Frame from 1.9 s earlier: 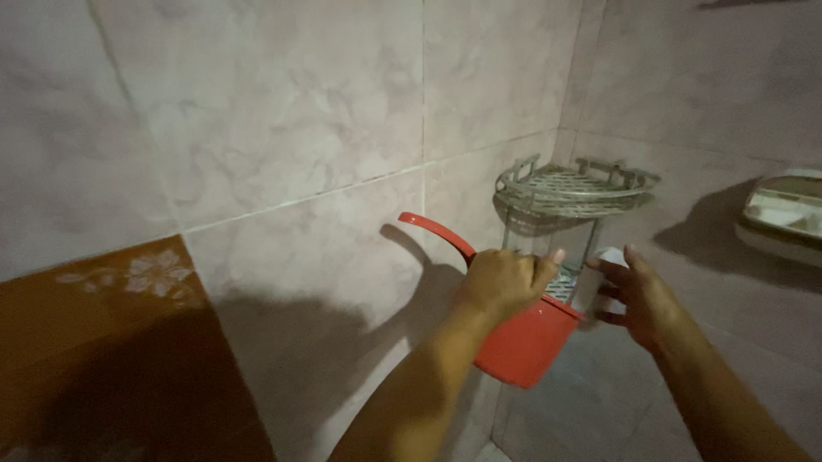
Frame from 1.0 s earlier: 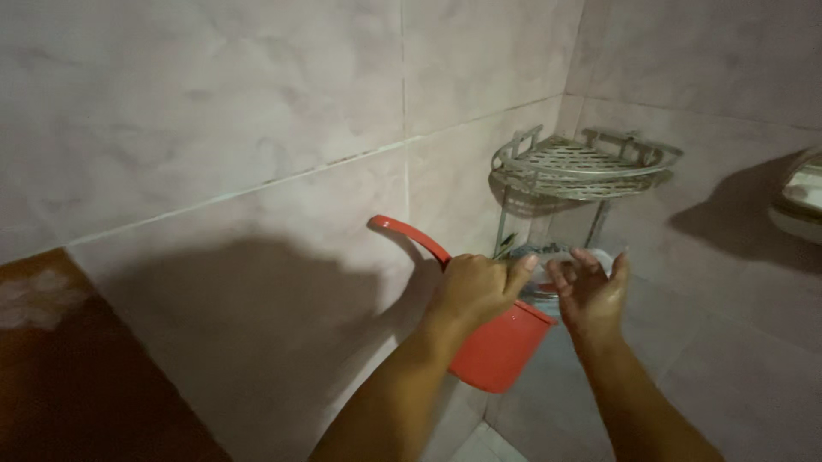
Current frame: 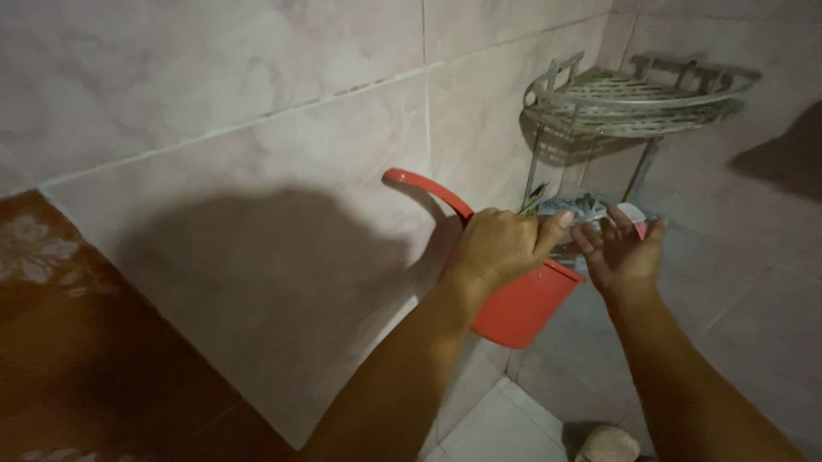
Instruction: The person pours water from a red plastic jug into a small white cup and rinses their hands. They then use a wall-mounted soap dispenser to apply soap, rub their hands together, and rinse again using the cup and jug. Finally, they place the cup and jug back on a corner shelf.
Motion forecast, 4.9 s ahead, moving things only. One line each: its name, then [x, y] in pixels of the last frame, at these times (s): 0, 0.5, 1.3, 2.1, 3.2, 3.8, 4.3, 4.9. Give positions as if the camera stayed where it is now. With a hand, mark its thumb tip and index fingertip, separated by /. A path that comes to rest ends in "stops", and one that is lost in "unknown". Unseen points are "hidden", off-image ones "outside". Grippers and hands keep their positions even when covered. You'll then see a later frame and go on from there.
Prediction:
red plastic water dipper: [521, 296] [631, 327] outside hidden hidden hidden hidden hidden
pink and white scrub brush: [616, 225] [610, 239] [595, 270] stops
left hand: [565, 218]/[533, 245] [687, 225]/[630, 259] outside unknown
right hand: [663, 227]/[603, 211] [756, 235]/[685, 235] unknown

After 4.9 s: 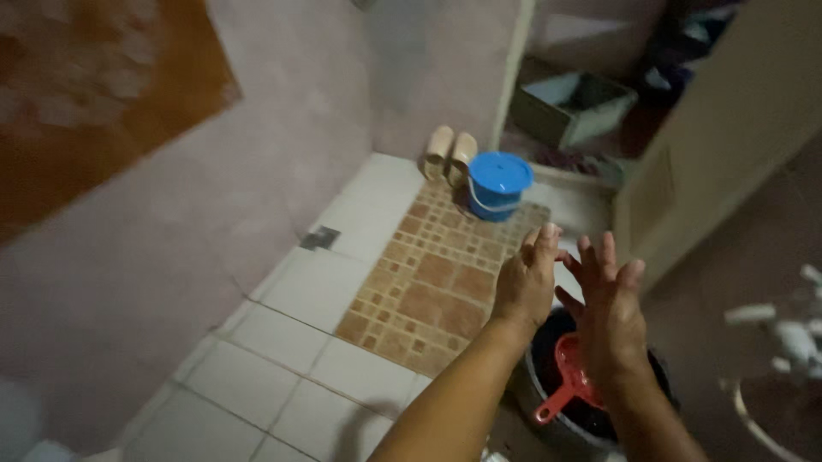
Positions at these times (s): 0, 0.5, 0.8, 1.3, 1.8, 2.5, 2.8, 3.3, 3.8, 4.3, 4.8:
left hand: [546, 229]/[555, 230] outside unknown

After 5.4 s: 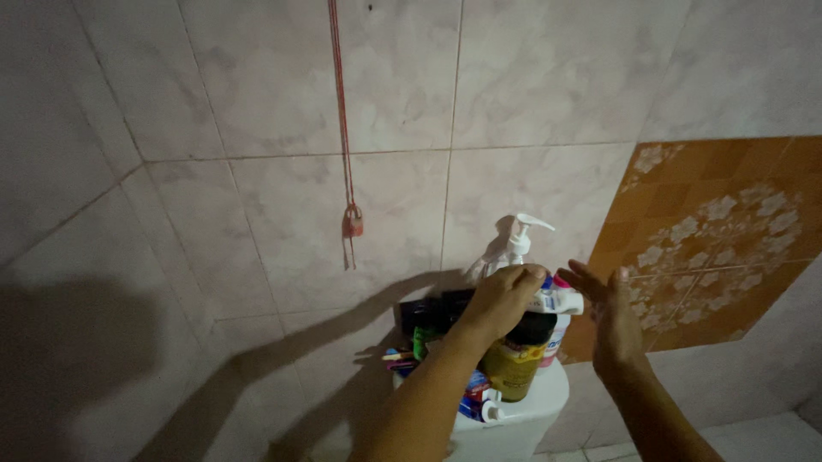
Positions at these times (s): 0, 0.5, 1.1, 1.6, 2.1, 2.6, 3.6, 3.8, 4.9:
white tube with blue label: [545, 300] [538, 299] [535, 293] [547, 287] [652, 261] outside hidden hidden outside
left hand: [540, 270]/[542, 274] [532, 279]/[534, 283] [532, 285]/[535, 288] [547, 275]/[547, 268] [663, 250]/[640, 220] outside unknown
right hand: [625, 274]/[570, 263] [605, 271]/[562, 269] [606, 274]/[570, 271] [634, 274]/[596, 265] [772, 264]/[717, 238] outside unknown

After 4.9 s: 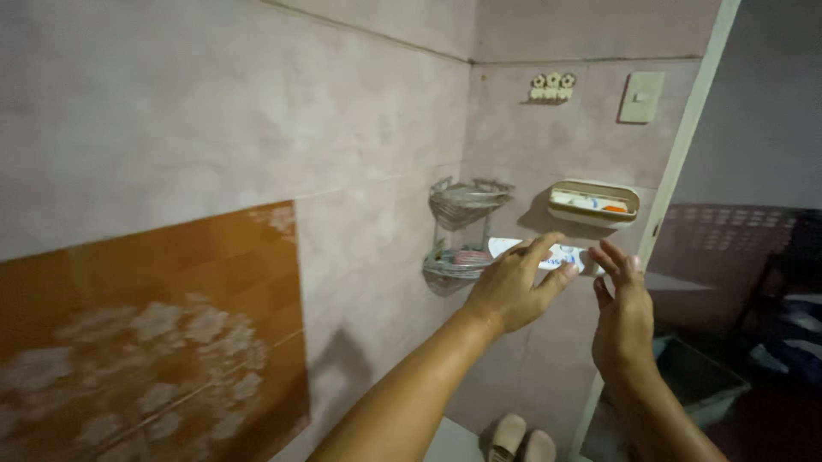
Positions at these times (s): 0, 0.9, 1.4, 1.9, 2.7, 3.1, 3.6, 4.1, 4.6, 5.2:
white tube with blue label: [545, 255] [561, 186] [585, 178] [606, 180] [605, 187] [598, 186] [599, 188] [601, 188] [617, 184] [617, 184]
left hand: [573, 266]/[558, 232] [569, 196]/[570, 178] [593, 182]/[594, 167] [613, 179]/[612, 167] [611, 186]/[611, 175] [607, 183]/[606, 176] [603, 184]/[604, 175] [599, 185]/[601, 175] [596, 180]/[600, 169] [587, 165]/[595, 153]
right hand: [637, 261]/[605, 241] [609, 188]/[598, 181] [631, 174]/[622, 171] [647, 173]/[635, 171] [639, 180]/[625, 181] [631, 179]/[617, 182] [632, 181]/[619, 183] [626, 180]/[622, 181] [628, 178]/[631, 176] [617, 172]/[617, 168]

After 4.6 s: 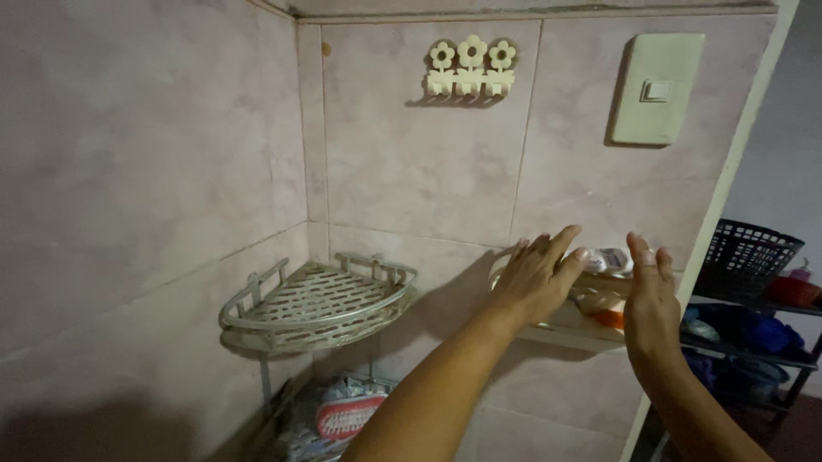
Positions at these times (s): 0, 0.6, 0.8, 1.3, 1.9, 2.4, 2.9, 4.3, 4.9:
left hand: [584, 254]/[576, 225] [591, 244]/[587, 208] [606, 254]/[593, 213] [668, 335]/[595, 239] unknown
right hand: [648, 251]/[633, 237] [657, 258]/[628, 234] [668, 276]/[625, 244] [778, 370]/[623, 278] unknown

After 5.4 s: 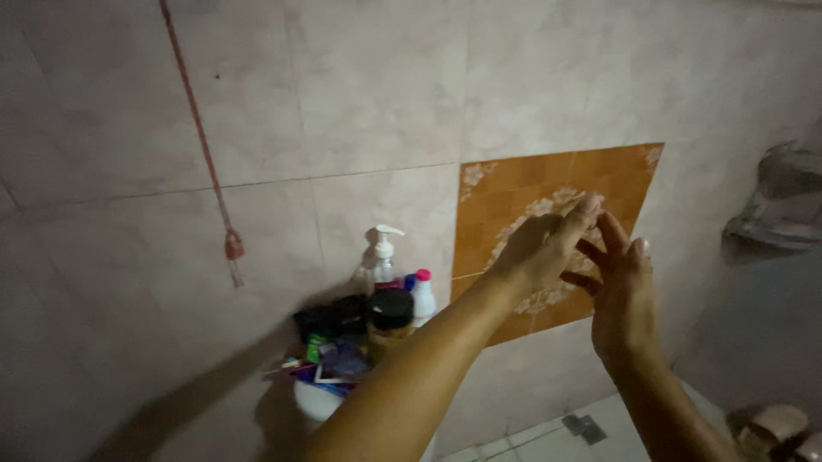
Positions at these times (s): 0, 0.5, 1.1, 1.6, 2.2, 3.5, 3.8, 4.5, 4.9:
white bottle with pink cap: [423, 302] [423, 302] [423, 302] [423, 302] hidden [434, 302] [431, 306] [466, 289] [526, 304]
left hand: [592, 201]/[600, 202] [490, 216]/[512, 223] [464, 244]/[479, 242] [444, 259]/[468, 263] [436, 258]/[457, 262] [432, 248]/[453, 250] [432, 248]/[456, 253] [501, 223]/[525, 236] [581, 224]/[610, 231]
right hand: [643, 239]/[600, 209] [538, 242]/[520, 223] [501, 264]/[501, 256] [481, 278]/[484, 276] [461, 273]/[462, 273] [484, 267]/[472, 272] [483, 263]/[471, 270] [566, 231]/[531, 231] [673, 236]/[605, 230]

